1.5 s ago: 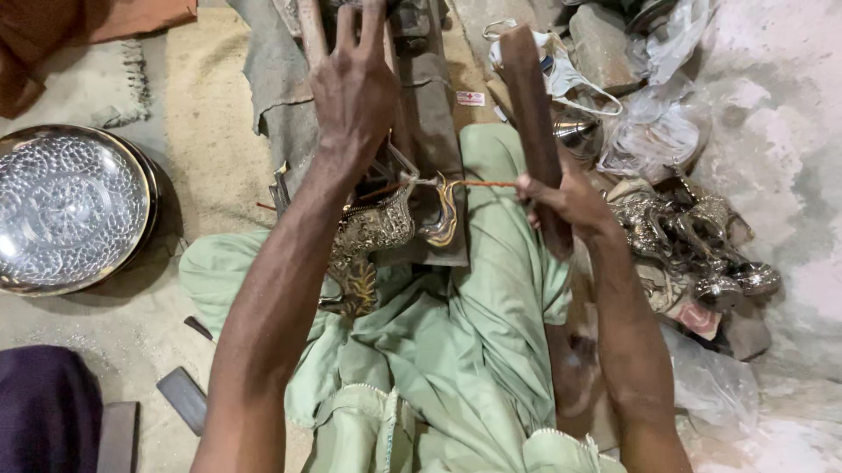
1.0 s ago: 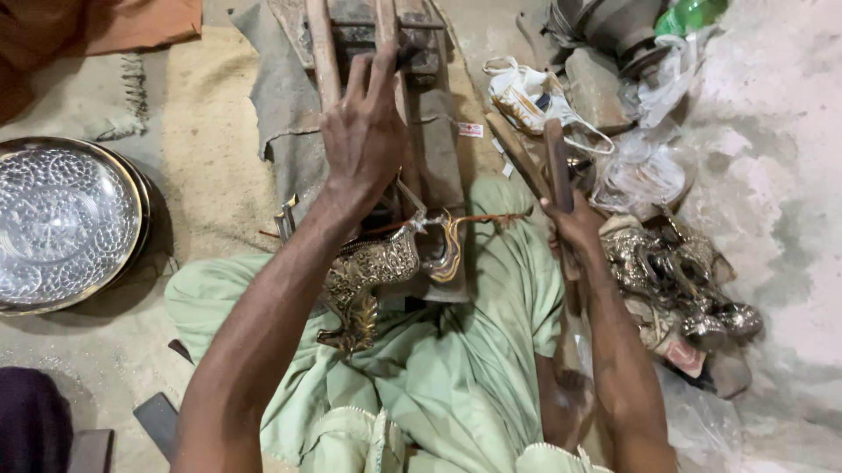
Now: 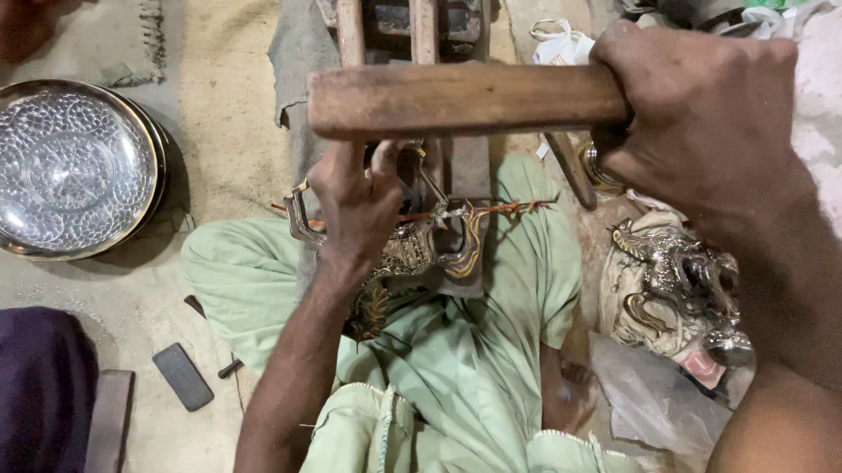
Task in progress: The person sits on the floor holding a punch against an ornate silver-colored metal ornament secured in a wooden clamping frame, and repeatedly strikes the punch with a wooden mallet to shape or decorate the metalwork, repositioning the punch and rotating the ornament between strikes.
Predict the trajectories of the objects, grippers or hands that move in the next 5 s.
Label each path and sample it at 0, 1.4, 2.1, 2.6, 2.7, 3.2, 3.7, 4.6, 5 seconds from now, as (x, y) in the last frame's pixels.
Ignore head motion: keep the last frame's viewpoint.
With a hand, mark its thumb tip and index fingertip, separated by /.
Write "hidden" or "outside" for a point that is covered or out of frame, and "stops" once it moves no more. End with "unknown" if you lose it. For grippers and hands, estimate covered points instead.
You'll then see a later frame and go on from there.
wooden mallet stick: (526, 99) (584, 67) (571, 71) (576, 102) (588, 93) (616, 113) (620, 106) (532, 2) outside
dark metal punch: hidden hidden (379, 121) hidden hidden hidden (320, 101) (355, 107) (370, 110)
left hand: (384, 142)/(382, 117) (384, 139)/(372, 109) (394, 137)/(368, 100) (394, 131)/(380, 104) (400, 133)/(379, 100) (395, 134)/(386, 91) (362, 114)/(313, 78) (402, 124)/(369, 87) (392, 120)/(365, 86)
right hand: (615, 93)/(625, 74) (647, 83)/(662, 38) (637, 103)/(657, 76) (645, 105)/(673, 77) (673, 101)/(689, 88) (645, 111)/(676, 103) (663, 120)/(693, 92) outside outside

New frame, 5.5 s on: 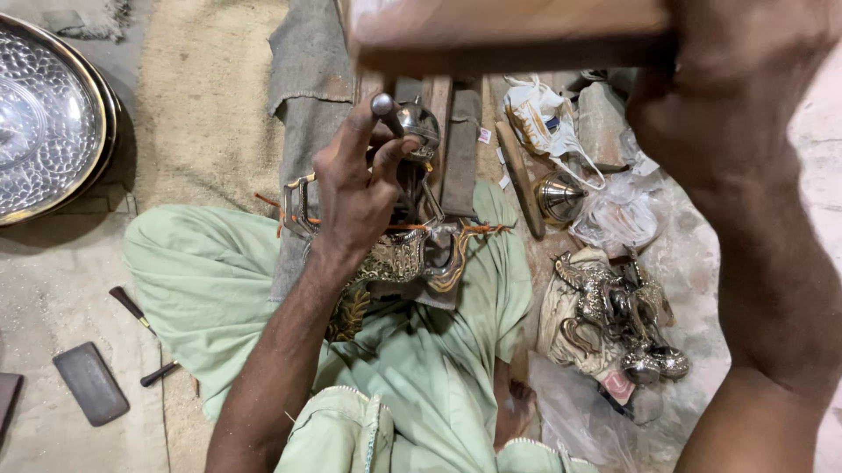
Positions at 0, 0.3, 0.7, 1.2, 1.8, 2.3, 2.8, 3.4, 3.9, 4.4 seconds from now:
wooden mallet stick: (579, 29) (596, 27) (599, 56) (622, 76) (622, 92) (601, 100) (630, 0) (572, 34) (566, 35) (554, 39)
dark metal punch: (391, 117) (391, 117) (397, 118) (401, 121) (402, 122) (360, 100) (373, 101) (375, 113) stops
left hand: (411, 135)/(395, 92) (409, 137)/(389, 90) (408, 140)/(396, 90) (402, 139)/(398, 90) (402, 137)/(409, 91) (387, 117)/(363, 74) (390, 123)/(370, 84) (398, 133)/(379, 91) (392, 126)/(368, 75) (394, 118)/(379, 77)
right hand: (670, 41)/(651, 22) (675, 40)/(654, 19) (675, 45)/(655, 23) (644, 63)/(654, 45) (647, 80)/(645, 56) (643, 93)/(650, 64) (599, 55)/(608, 28) (649, 67)/(649, 42) (642, 62)/(639, 25) (639, 65)/(641, 55)

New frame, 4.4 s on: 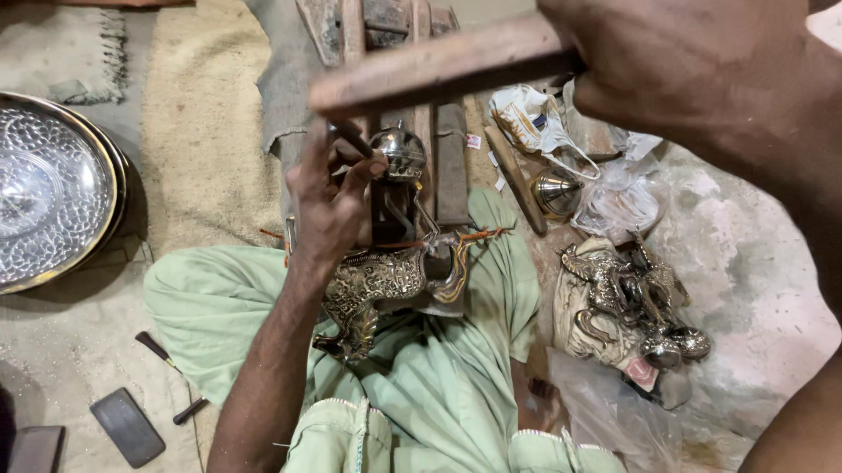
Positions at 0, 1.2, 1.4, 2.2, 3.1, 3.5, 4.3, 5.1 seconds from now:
wooden mallet stick: (513, 53) (495, 45) (566, 75) (529, 89) (548, 111) (553, 106) outside outside
left hand: (378, 143)/(358, 109) (379, 150)/(355, 116) (378, 150)/(356, 111) (371, 144)/(356, 114) (371, 149)/(360, 110) (366, 146)/(347, 118) (353, 144)/(342, 112) (354, 139)/(351, 101)
right hand: (594, 66)/(595, 57) (559, 41)/(561, 31) (561, 66)/(594, 62) (574, 83)/(590, 72) (553, 105)/(571, 86) (563, 104)/(575, 81) (529, 0)/outside outside

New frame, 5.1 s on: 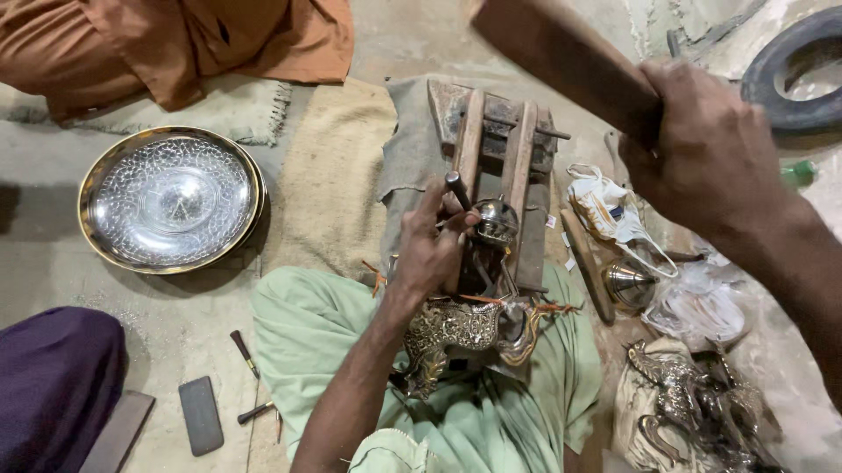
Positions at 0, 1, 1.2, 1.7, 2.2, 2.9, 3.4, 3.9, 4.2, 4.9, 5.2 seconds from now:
wooden mallet stick: (599, 76) (619, 138) (616, 117) (633, 150) (610, 165) (639, 242) (718, 276) (654, 260) (683, 183) (609, 200) (629, 186)
dark metal punch: (462, 196) (462, 204) (462, 206) (462, 210) (461, 212) (478, 188) (526, 222) (501, 201) (493, 197) (488, 202) (488, 202)
left hand: (462, 206)/(467, 176) (469, 218)/(464, 195) (469, 221)/(462, 191) (471, 216)/(468, 188) (470, 220)/(468, 195) (481, 210)/(494, 180) (486, 213)/(543, 206) (499, 215)/(521, 185) (496, 216)/(506, 183) (487, 224)/(498, 184) (483, 224)/(492, 193)
right hand: (631, 116)/(638, 89) (656, 137)/(657, 111) (654, 151)/(657, 109) (655, 150)/(660, 131) (643, 161)/(644, 140) (684, 237)/(712, 221) (655, 309)/(706, 283) (682, 289)/(703, 257) (660, 238)/(691, 197) (668, 223)/(670, 194) (689, 221)/(685, 193)

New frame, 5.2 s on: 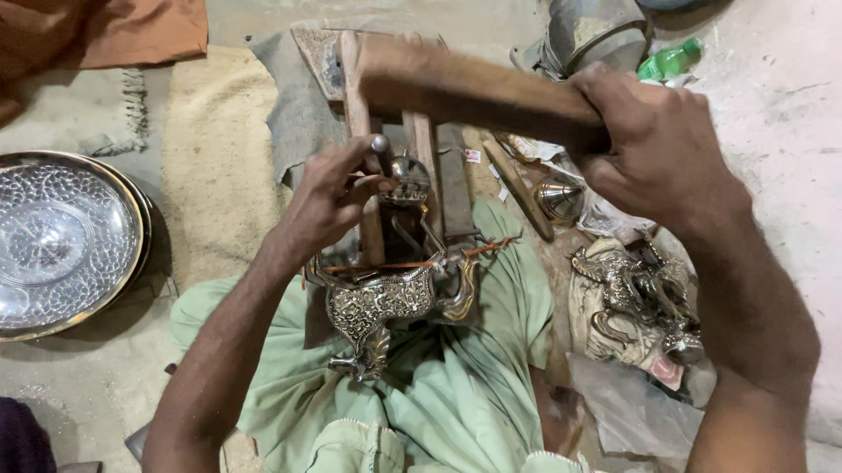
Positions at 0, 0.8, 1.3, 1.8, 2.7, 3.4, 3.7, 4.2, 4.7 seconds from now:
wooden mallet stick: (520, 105) (529, 130) (567, 178) (551, 196) (539, 157) (595, 111) (553, 128) (550, 153) (561, 141)
dark metal punch: (384, 158) (388, 155) (447, 170) (440, 175) (406, 150) (412, 154) (413, 156) (416, 157) (421, 154)
left hand: (386, 182)/(384, 146) (388, 178)/(392, 147) (420, 178)/(457, 155) (400, 181)/(452, 159) (391, 175)/(413, 130) (387, 178)/(420, 135) (386, 177)/(424, 137) (409, 180)/(425, 132) (411, 177)/(434, 142)
right hand: (583, 129)/(574, 100) (598, 153)/(591, 128) (561, 208)/(588, 184) (551, 215)/(566, 215) (574, 187)/(580, 163) (575, 156)/(580, 130) (571, 164)/(583, 146) (585, 178)/(588, 154) (585, 185)/(590, 157)

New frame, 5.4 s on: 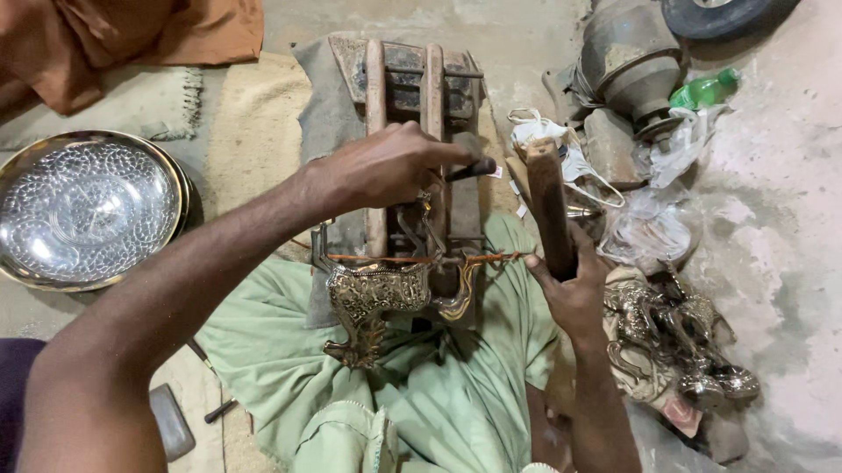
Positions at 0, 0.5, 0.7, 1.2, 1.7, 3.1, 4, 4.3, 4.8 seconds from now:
wooden mallet stick: (550, 217) (608, 203) (546, 213) (587, 179) (556, 198) (575, 205) (542, 222) (539, 230) (539, 230)
dark metal punch: (463, 172) (460, 172) (451, 163) (445, 164) (448, 165) (453, 170) (263, 314) (299, 340) (258, 340)
left hand: (431, 168)/(478, 157) (423, 176)/(471, 160) (421, 178)/(448, 158) (415, 177)/(450, 150) (419, 179)/(453, 150) (425, 177)/(465, 156) (281, 312)/(291, 311) (338, 331)/(322, 330) (314, 346)/(286, 351)
right hand: (525, 258)/(563, 224) (542, 235)/(582, 203) (532, 249)/(571, 209) (553, 233)/(585, 185) (551, 239)/(589, 198) (547, 251)/(578, 212) (540, 234)/(561, 218) (414, 321)/(423, 273) (414, 313)/(429, 261)

